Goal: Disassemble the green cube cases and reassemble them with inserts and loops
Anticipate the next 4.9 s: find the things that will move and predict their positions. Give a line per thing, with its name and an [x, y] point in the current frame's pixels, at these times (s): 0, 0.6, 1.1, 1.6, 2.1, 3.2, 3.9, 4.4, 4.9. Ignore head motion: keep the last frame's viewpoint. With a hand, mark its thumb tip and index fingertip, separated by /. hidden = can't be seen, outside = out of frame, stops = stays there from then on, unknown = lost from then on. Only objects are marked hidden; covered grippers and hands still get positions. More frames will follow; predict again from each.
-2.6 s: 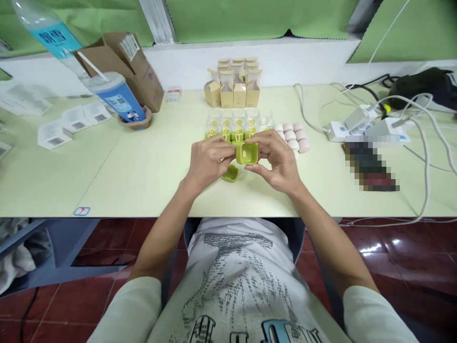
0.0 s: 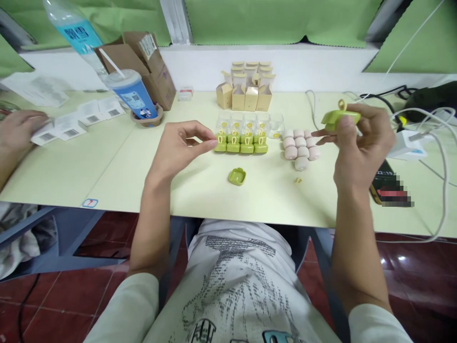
green cube case: [340, 119] [286, 126] [271, 138] [272, 138] [277, 138] stops
green cube case: [237, 176] [237, 176] [237, 176] [237, 176] [237, 176] [248, 165] [249, 165] [250, 167] [253, 160]
small yellow loop: [298, 180] [298, 180] [298, 180] [298, 180] [298, 180] [257, 165] hidden hidden [254, 162]
left hand: [222, 144]/[213, 143] [209, 129]/[203, 128] [214, 135]/[213, 136] [214, 135]/[215, 136] [210, 131]/[211, 131] [249, 174]/[255, 158] [251, 173]/[259, 159] [262, 177]/[261, 160] [266, 169]/[262, 152]
right hand: [341, 118]/[340, 111] [276, 125]/[282, 123] [276, 141]/[273, 139] [275, 143]/[271, 139] [285, 139]/[280, 133] [263, 168]/[253, 172] [263, 169]/[247, 176] [260, 166]/[244, 176] [251, 163]/[258, 145]

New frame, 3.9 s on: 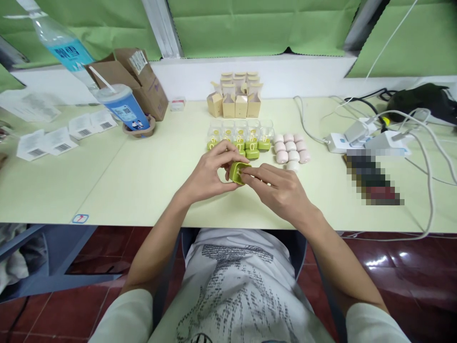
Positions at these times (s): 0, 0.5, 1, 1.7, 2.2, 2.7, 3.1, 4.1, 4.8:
green cube case: [239, 172] [240, 175] [242, 168] [242, 175] [247, 168] [247, 166] [246, 171] stops
left hand: [242, 181]/[249, 166] [253, 184]/[251, 167] [255, 177]/[251, 159] [252, 186]/[257, 170] [239, 158]/[246, 157] [250, 163]/[241, 170] [252, 163]/[240, 173] stops
right hand: [252, 176]/[238, 184] [250, 174]/[236, 183] [240, 172]/[246, 153] [242, 179]/[243, 166] [246, 169]/[250, 158] [250, 171]/[251, 157] [244, 175]/[249, 162] [241, 171]/[245, 160] [241, 171]/[246, 161]

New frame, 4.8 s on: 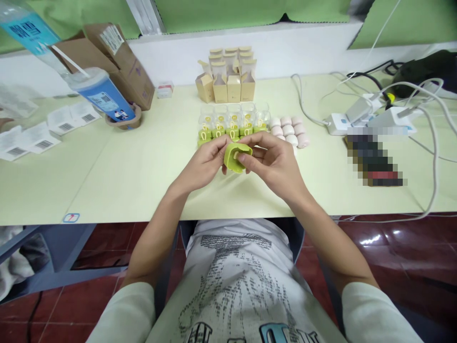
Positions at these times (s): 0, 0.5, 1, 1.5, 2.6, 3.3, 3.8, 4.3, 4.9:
green cube case: [238, 157] [238, 157] [237, 157] [237, 157] [238, 157] [239, 159] [246, 158] [251, 159] [240, 145]
left hand: [242, 149]/[230, 162] [242, 147]/[230, 161] [242, 147]/[230, 162] [243, 148]/[230, 161] [242, 147]/[229, 159] [244, 148]/[232, 158] [243, 143]/[229, 158] [244, 145]/[231, 163] [241, 133]/[231, 154]
right hand: [231, 158]/[238, 147] [233, 157]/[238, 146] [231, 159]/[238, 147] [230, 157]/[238, 147] [233, 159]/[240, 146] [235, 157]/[241, 150] [241, 152]/[242, 146] [237, 161]/[245, 147] [245, 135]/[241, 142]

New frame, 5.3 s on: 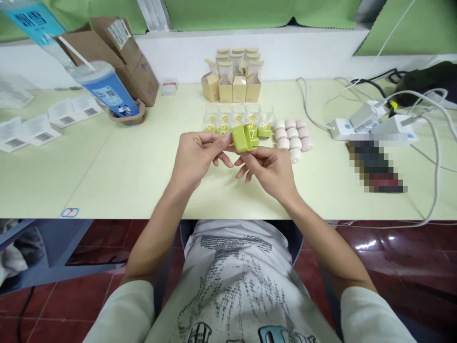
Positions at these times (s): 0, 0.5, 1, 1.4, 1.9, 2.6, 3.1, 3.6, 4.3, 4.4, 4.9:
green cube case: [243, 139] [246, 140] [238, 133] [235, 132] [231, 127] [238, 136] [241, 140] [243, 163] [275, 138] [278, 134] [284, 127]
small yellow loop: hidden hidden hidden hidden hidden hidden hidden [236, 156] [265, 134] [272, 127] hidden
left hand: [240, 127]/[234, 148] [247, 127]/[236, 148] [236, 118]/[237, 142] [233, 115]/[236, 141] [226, 110]/[234, 138] [232, 115]/[239, 145] [238, 124]/[236, 147] [245, 152]/[238, 157] [205, 119]/[178, 129] [208, 126]/[179, 129] [216, 150]/[186, 135]
right hand: [236, 153]/[234, 161] [241, 148]/[241, 163] [247, 144]/[250, 155] [243, 148]/[245, 157] [242, 167]/[251, 173] [244, 149]/[245, 160] [267, 130]/[267, 149] [296, 109]/[288, 152] [261, 151]/[265, 126] [267, 144]/[273, 125] [276, 130]/[276, 117]

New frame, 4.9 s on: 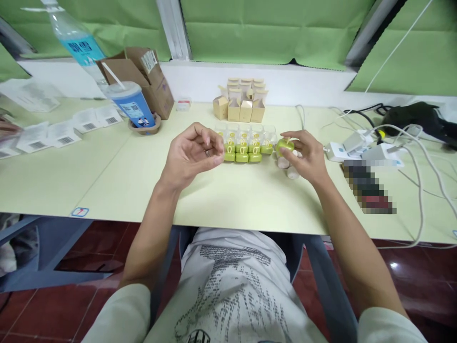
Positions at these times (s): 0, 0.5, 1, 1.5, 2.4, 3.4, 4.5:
green cube case: [285, 148] [275, 151] [275, 151] [270, 156] stops
left hand: [230, 164]/[203, 149] [230, 168]/[218, 150] [227, 163]/[216, 161] [230, 157]/[218, 148] [251, 176]/[224, 171] [255, 207]/[244, 210] [203, 187]/[202, 185]
right hand: [278, 149]/[278, 138] [271, 158]/[268, 153] [270, 153]/[269, 144] [267, 159]/[266, 153] [255, 173]/[249, 178] [256, 199]/[251, 206] [304, 190]/[303, 180]

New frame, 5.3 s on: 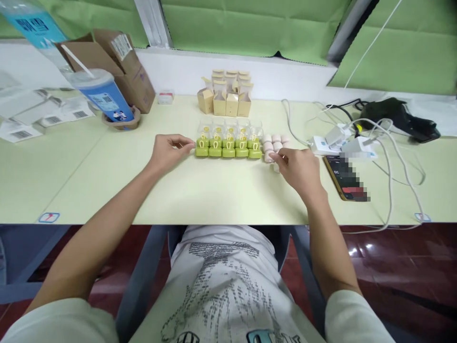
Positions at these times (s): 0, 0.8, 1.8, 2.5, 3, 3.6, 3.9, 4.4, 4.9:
green cube case: [202, 151] [203, 151] [232, 151] [235, 162] [236, 161] [234, 161] [236, 160] stops
white rounded insert: [280, 159] [288, 160] [266, 149] [247, 159] [244, 159] [241, 159] stops
left hand: [196, 144]/[192, 144] [200, 154]/[198, 150] [236, 163]/[233, 140] [246, 181]/[235, 151] [245, 177]/[236, 152] [252, 181]/[235, 149] [252, 167]/[245, 150] [256, 171]/[245, 155] [251, 173]/[245, 153]
right hand: [273, 154]/[277, 162] [282, 161]/[278, 149] [261, 161]/[265, 138] [245, 166]/[244, 149] [244, 164]/[239, 152] [244, 163]/[235, 153] [242, 165]/[244, 149] [245, 166]/[246, 160] [251, 165]/[247, 163]

